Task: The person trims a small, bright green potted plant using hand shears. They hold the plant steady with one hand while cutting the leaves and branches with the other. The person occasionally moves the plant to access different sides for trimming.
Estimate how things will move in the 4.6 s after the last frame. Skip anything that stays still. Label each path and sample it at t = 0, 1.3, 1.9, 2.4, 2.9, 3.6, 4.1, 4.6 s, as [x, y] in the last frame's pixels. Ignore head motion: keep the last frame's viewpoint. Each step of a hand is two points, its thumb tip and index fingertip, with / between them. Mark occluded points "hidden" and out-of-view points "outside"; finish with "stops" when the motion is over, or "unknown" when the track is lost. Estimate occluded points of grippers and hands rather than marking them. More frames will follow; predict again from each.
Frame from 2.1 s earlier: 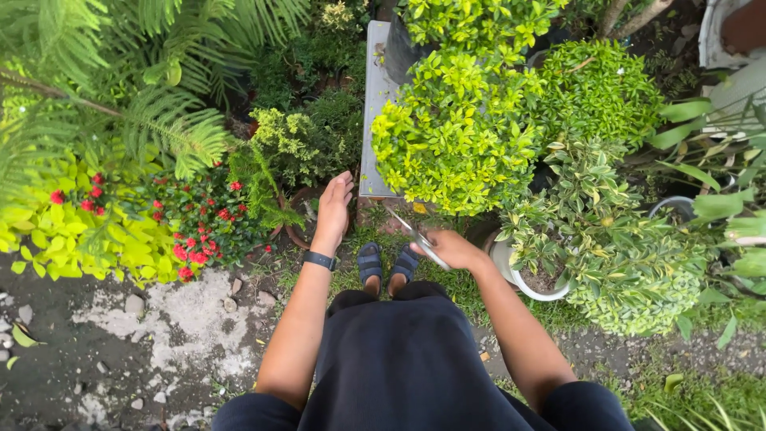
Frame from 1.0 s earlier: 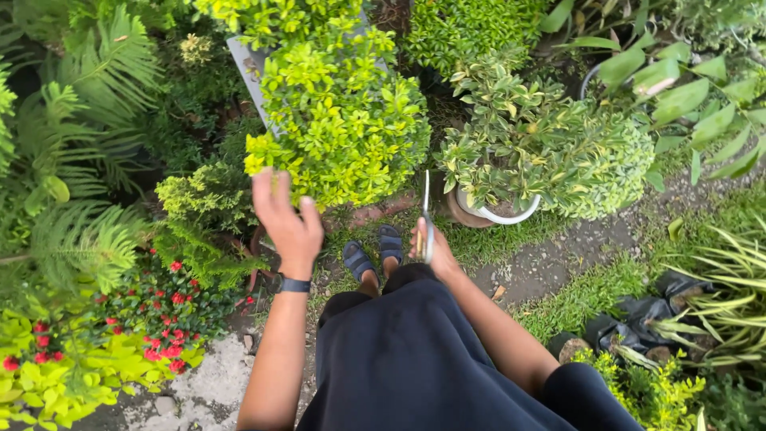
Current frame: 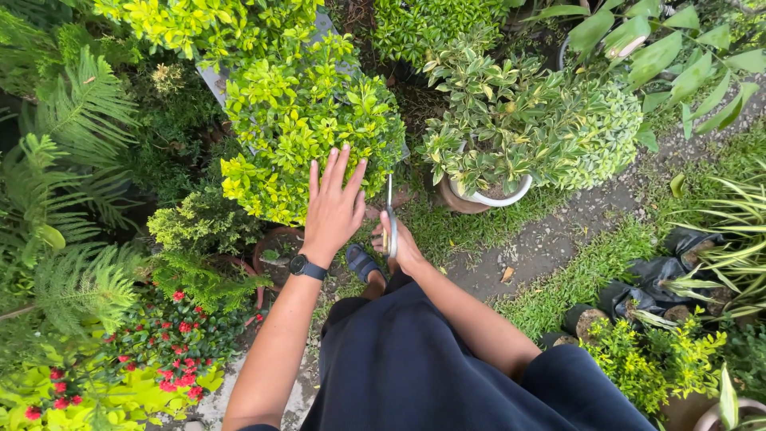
silver hand shears: [390, 215] [405, 196] [408, 186] [411, 173] [410, 168] [413, 139] [421, 121] [439, 108]
left hand: [361, 195]/[362, 161] [357, 194]/[358, 163] [358, 194]/[357, 161] [359, 188]/[354, 156] [362, 186]/[355, 154] [336, 168]/[313, 138] [338, 168]/[315, 135] [361, 158]/[338, 120]
right hand: [387, 212]/[378, 225] [401, 197]/[390, 211] [404, 189]/[397, 203] [399, 183]/[401, 197] [403, 176]/[407, 189] [407, 153]/[412, 162] [416, 132]/[429, 138] [436, 124]/[453, 118]

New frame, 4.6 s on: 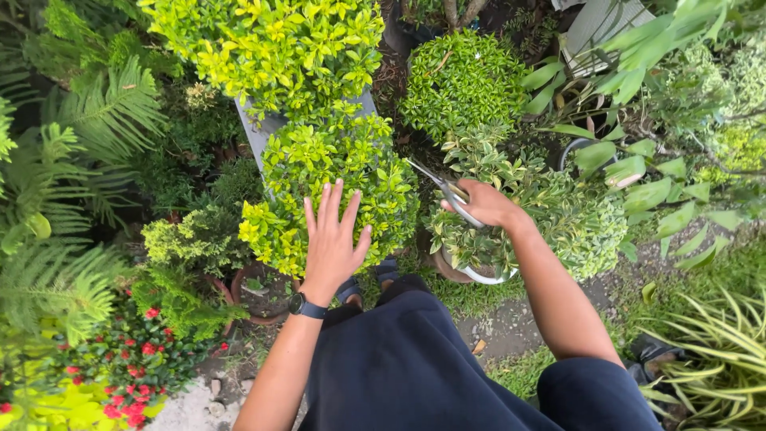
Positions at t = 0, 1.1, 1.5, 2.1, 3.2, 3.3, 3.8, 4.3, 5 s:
silver hand shears: [446, 192] [435, 143] [420, 143] [417, 145] [427, 161] [435, 156] [426, 187] [431, 189] [428, 200]
left hand: [368, 228]/[355, 191] [398, 189]/[374, 155] [396, 188]/[372, 155] [396, 188]/[372, 156] stops
right hand: [441, 206]/[457, 203] [438, 158]/[444, 158] [422, 160]/[432, 155] [419, 160]/[429, 159] [428, 171]/[434, 179] [435, 167]/[436, 174] [425, 197]/[434, 201] [428, 200]/[426, 205] [424, 210]/[422, 213]

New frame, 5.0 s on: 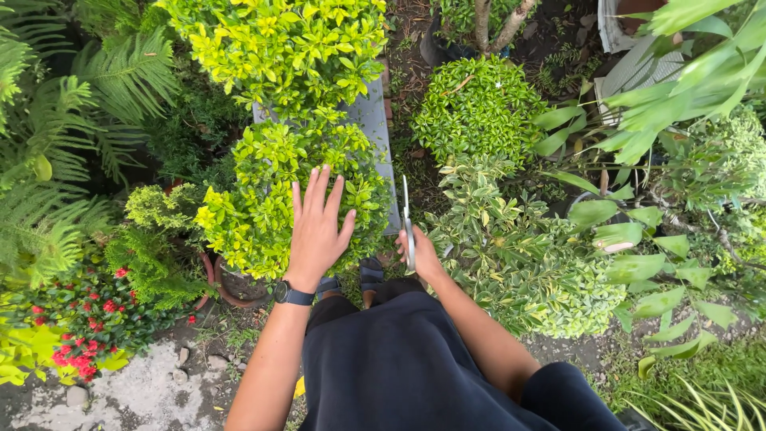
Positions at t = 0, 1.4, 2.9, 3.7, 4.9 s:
silver hand shears: [407, 223] [396, 200] [408, 185] [362, 202] [347, 229]
left hand: [353, 213]/[340, 177] [286, 231]/[257, 204] [298, 247]/[269, 218] [224, 247]/[197, 233] [221, 241]/[201, 215]
right hand: [400, 232]/[398, 235] [386, 221]/[409, 210] [396, 199]/[415, 204] [362, 230]/[382, 201] [345, 257]/[373, 236]

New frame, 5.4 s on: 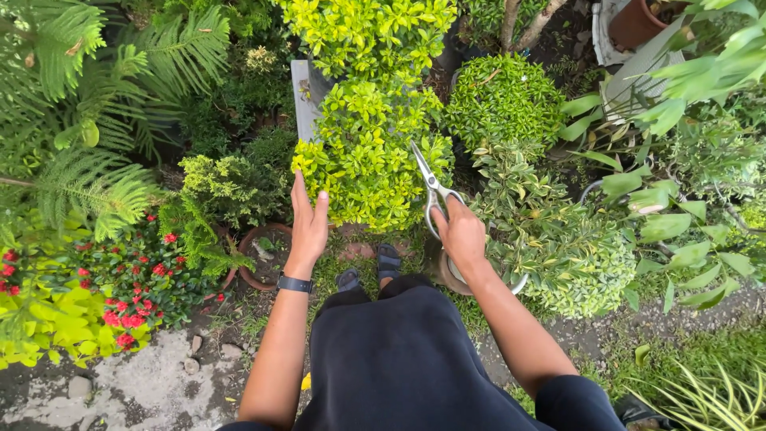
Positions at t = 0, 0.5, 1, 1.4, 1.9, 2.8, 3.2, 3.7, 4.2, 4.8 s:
silver hand shears: [433, 186] [408, 221] [445, 220] [435, 221] [440, 214] [436, 242] [419, 233] [432, 242] [437, 237] [416, 204]
left hand: [322, 192]/[296, 170] [322, 202]/[297, 180] [322, 204]/[298, 181] [331, 200]/[305, 177] [330, 200]/[302, 177] [326, 200]/[297, 179] [326, 203]/[297, 182] [324, 204]/[294, 184] [320, 204]/[292, 183] [294, 206]/[280, 188]
right hand: [431, 213]/[446, 207] [410, 245]/[433, 215] [430, 239]/[453, 233] [430, 242]/[455, 229] [432, 234]/[460, 219] [431, 264]/[458, 238] [425, 256]/[443, 234] [423, 260]/[446, 250] [424, 254]/[447, 247] [427, 230]/[443, 197]

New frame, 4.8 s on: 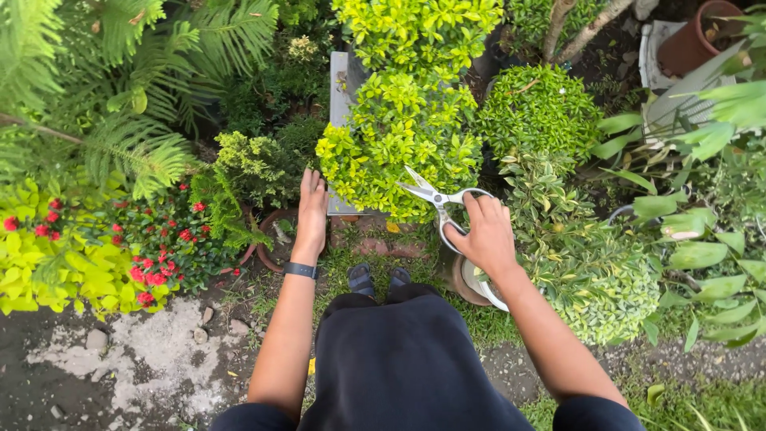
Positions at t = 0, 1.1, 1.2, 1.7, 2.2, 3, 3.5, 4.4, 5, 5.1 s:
silver hand shears: [439, 199] [392, 191] [388, 189] [457, 165] [466, 156] [496, 146] [483, 150] [449, 133] stops
left hand: [318, 186]/[306, 168] [336, 197]/[323, 174] [337, 197]/[324, 174] [338, 197]/[323, 169] [339, 197]/[321, 168] [426, 206]/[409, 167] [435, 184]/[414, 143] stops
right hand: [447, 226]/[467, 195] [403, 212]/[422, 187] [398, 211]/[417, 185] [450, 187]/[474, 181] [460, 175]/[482, 175] [488, 168]/[511, 167] [478, 172]/[500, 165] [453, 159]/[476, 136] [451, 152]/[471, 141] [449, 151]/[469, 143]

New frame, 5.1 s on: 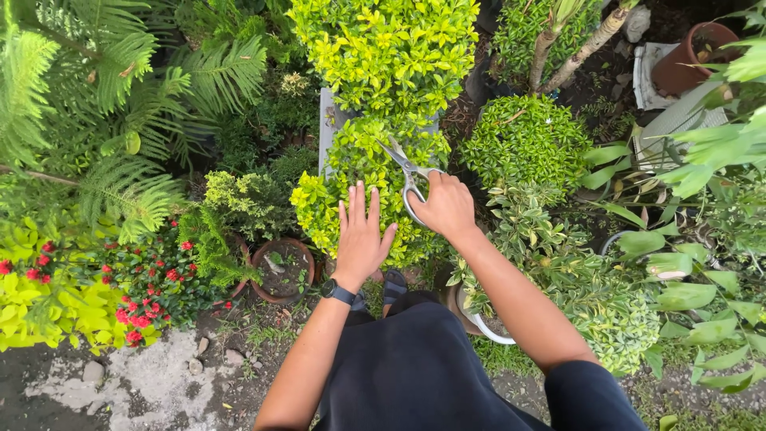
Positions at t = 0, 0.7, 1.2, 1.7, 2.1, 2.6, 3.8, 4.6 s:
silver hand shears: [408, 169] [453, 152] [447, 140] [490, 213] [419, 242] [429, 237] [467, 244] [447, 258]
small bright green potted shrub: [372, 192] [372, 192] [372, 192] [372, 192] [391, 185] [394, 182] [384, 185] [384, 185]
left hand: [395, 225]/[372, 189] [395, 225]/[373, 189] [395, 224]/[372, 189] [315, 203]/[288, 173] [344, 189]/[329, 176] [352, 181]/[335, 165] [314, 215]/[297, 196] [318, 220]/[301, 202]
right hand: [410, 191]/[431, 182] [447, 174]/[475, 167] [449, 160]/[464, 163] [479, 220]/[491, 242] [414, 243]/[426, 257] [423, 239]/[433, 253] [451, 245]/[450, 262] [441, 258]/[436, 275]

